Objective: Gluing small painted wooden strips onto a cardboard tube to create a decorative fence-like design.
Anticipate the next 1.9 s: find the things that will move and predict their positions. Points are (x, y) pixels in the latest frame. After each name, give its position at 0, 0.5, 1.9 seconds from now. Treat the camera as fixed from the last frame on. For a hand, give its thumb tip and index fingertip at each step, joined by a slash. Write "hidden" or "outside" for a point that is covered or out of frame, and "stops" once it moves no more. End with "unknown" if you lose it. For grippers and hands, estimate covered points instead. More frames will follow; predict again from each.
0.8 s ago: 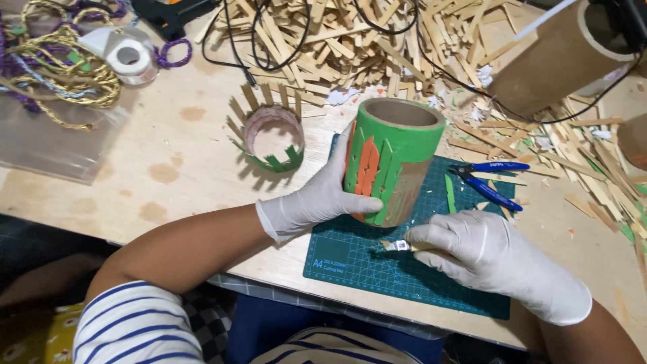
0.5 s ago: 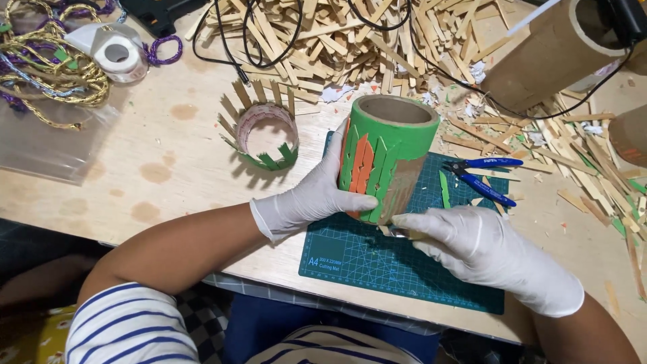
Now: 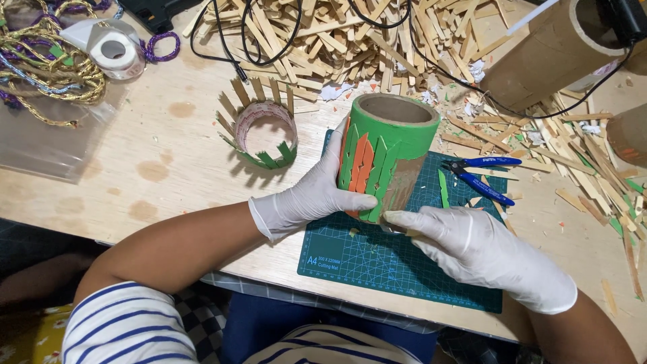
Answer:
right hand: (416, 242)/(391, 216) (418, 230)/(389, 213) (428, 223)/(386, 214)

